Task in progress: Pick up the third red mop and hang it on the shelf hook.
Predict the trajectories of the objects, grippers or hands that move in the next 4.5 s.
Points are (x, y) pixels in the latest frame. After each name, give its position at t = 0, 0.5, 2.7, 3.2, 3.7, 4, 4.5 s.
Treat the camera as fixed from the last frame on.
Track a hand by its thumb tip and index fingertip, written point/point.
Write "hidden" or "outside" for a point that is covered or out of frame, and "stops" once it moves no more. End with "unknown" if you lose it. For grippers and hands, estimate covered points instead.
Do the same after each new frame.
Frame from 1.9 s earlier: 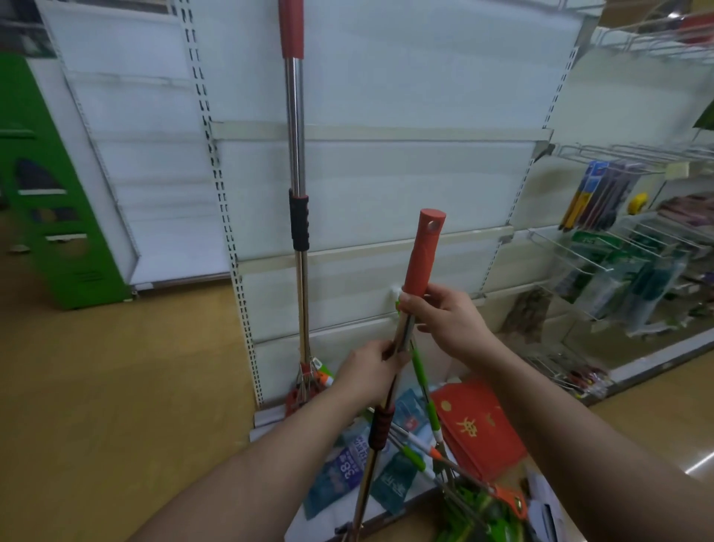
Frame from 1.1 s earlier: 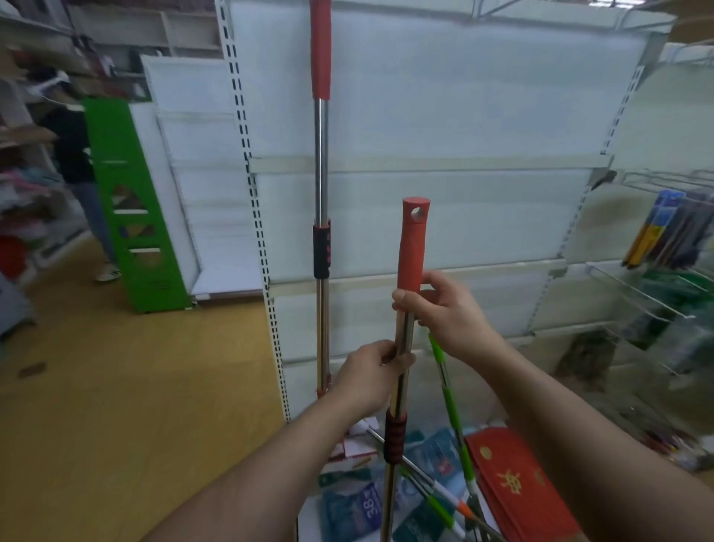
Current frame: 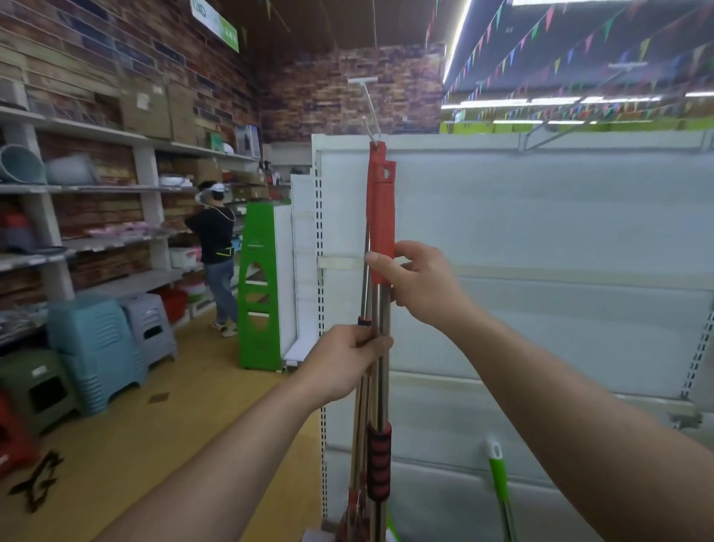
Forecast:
red-handled steel mop: (379, 462) (371, 422) (372, 357) (374, 367) (376, 377) (377, 383) (357, 496)
left hand: (394, 331)/(381, 359) (375, 286)/(359, 313) (373, 255)/(365, 278) unknown
right hand: (367, 251)/(375, 268) (356, 203)/(364, 224) (365, 205)/(368, 219) unknown

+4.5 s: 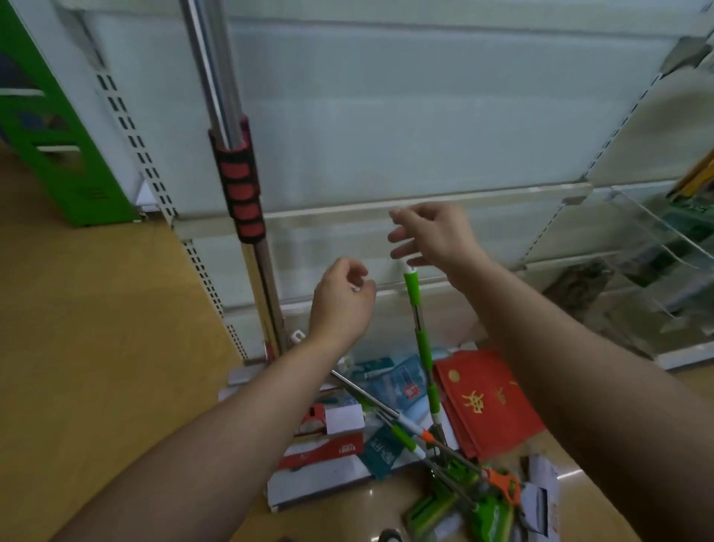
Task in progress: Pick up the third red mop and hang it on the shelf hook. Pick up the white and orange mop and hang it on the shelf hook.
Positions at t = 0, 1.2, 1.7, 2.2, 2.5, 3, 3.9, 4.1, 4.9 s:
white and orange mop: (422, 432) (349, 384) (358, 389) (412, 392) (467, 397) (593, 422) outside outside outside
left hand: (371, 277)/(367, 271) (339, 369)/(343, 374) (349, 364)/(345, 365) (397, 358)/(396, 364) (458, 363)/(458, 367) (616, 395)/(607, 394) outside outside outside
right hand: (391, 210)/(392, 225) (348, 379)/(347, 381) (356, 386)/(354, 384) (412, 389)/(404, 382) (470, 395)/(459, 388) (602, 425)/(584, 414) outside outside outside

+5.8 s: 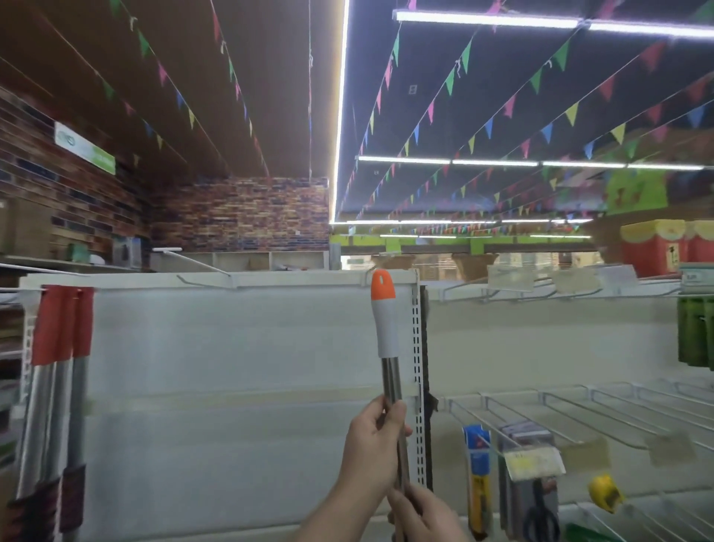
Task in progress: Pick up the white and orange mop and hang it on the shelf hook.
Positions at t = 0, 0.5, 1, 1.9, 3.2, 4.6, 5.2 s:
white and orange mop: (399, 475) hidden hidden hidden (382, 479) (367, 474) (372, 500)

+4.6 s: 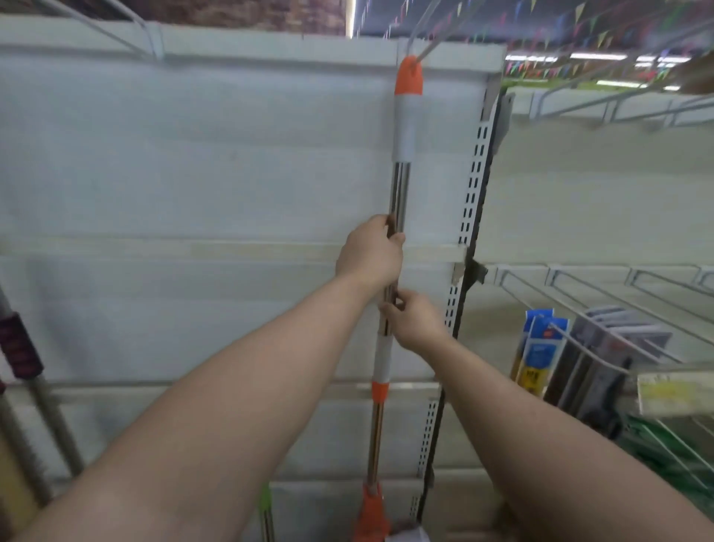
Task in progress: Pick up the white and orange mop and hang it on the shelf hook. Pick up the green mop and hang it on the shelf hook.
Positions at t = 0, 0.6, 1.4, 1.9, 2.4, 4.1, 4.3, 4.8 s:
white and orange mop: (383, 360) (393, 340) stops
left hand: (400, 231)/(396, 231) (334, 412)/(334, 407) outside outside outside outside outside outside
right hand: (383, 299)/(382, 300) (366, 387)/(378, 376) outside outside outside outside outside outside

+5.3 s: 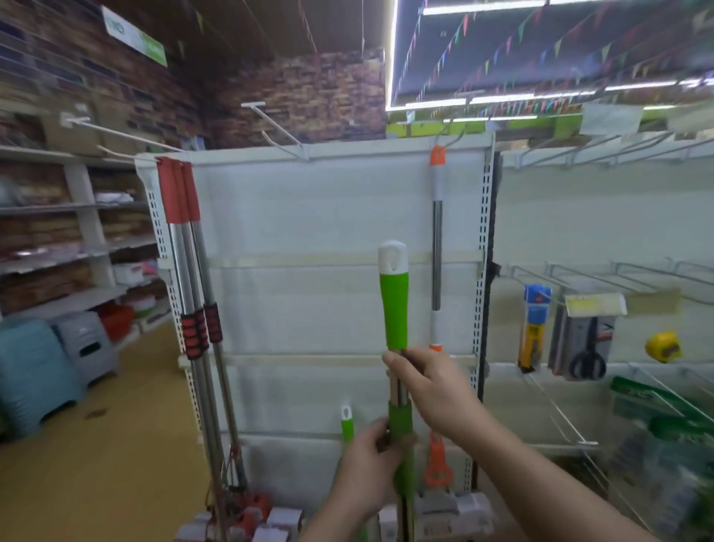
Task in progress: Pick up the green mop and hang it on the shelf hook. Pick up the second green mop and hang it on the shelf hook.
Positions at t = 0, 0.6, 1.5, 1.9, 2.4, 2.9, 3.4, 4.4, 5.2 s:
green sponge mop: (405, 503) (300, 374) (262, 338) (280, 338) (293, 328) (299, 321) (307, 320) (309, 335) (309, 335)
green sponge mop: (347, 430) (347, 430) (347, 430) (347, 430) (347, 430) (347, 430) (347, 430) (347, 430) (350, 458)
left hand: (409, 441)/(414, 437) (317, 314)/(315, 326) (279, 257)/(275, 266) (290, 258)/(291, 269) (299, 251)/(299, 266) (305, 246)/(299, 258) (309, 244)/(311, 252) (314, 320)/(308, 317) (359, 448)/(349, 445)
right hand: (386, 350)/(390, 377) (297, 241)/(294, 246) (255, 208)/(262, 226) (270, 214)/(276, 233) (287, 215)/(287, 230) (292, 213)/(294, 228) (298, 213)/(297, 226) (321, 291)/(326, 296) (349, 408)/(352, 414)

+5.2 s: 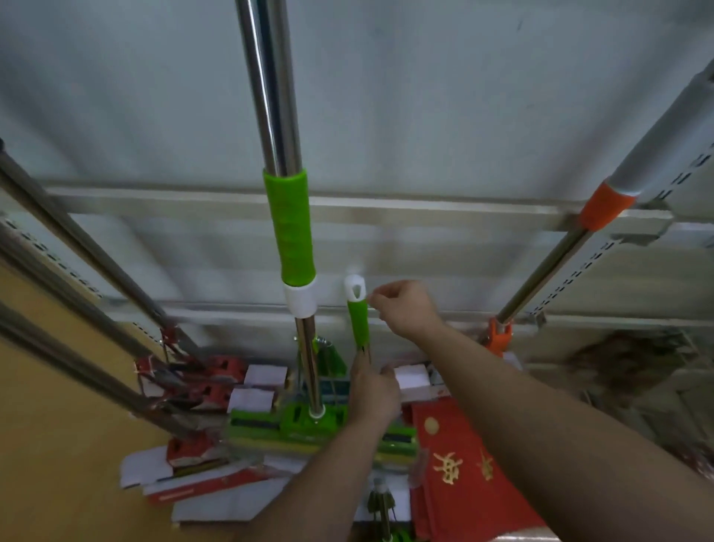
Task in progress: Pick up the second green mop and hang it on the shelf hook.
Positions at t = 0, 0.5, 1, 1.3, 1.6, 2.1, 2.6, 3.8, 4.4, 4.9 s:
green sponge mop: (365, 360) (366, 360) (411, 372) (460, 384) (506, 403) (544, 484) outside outside outside hidden
left hand: (386, 359)/(363, 344) (375, 357)/(364, 349) (419, 369)/(410, 358) (465, 385)/(458, 367) (512, 401)/(506, 380) (552, 454)/(545, 443) (504, 512)/(501, 502) outside unknown
right hand: (367, 296)/(370, 299) (352, 310)/(361, 299) (406, 322)/(417, 305) (465, 330)/(475, 315) (523, 349)/(530, 334) (571, 422)/(567, 403) (513, 499)/(514, 481) unknown

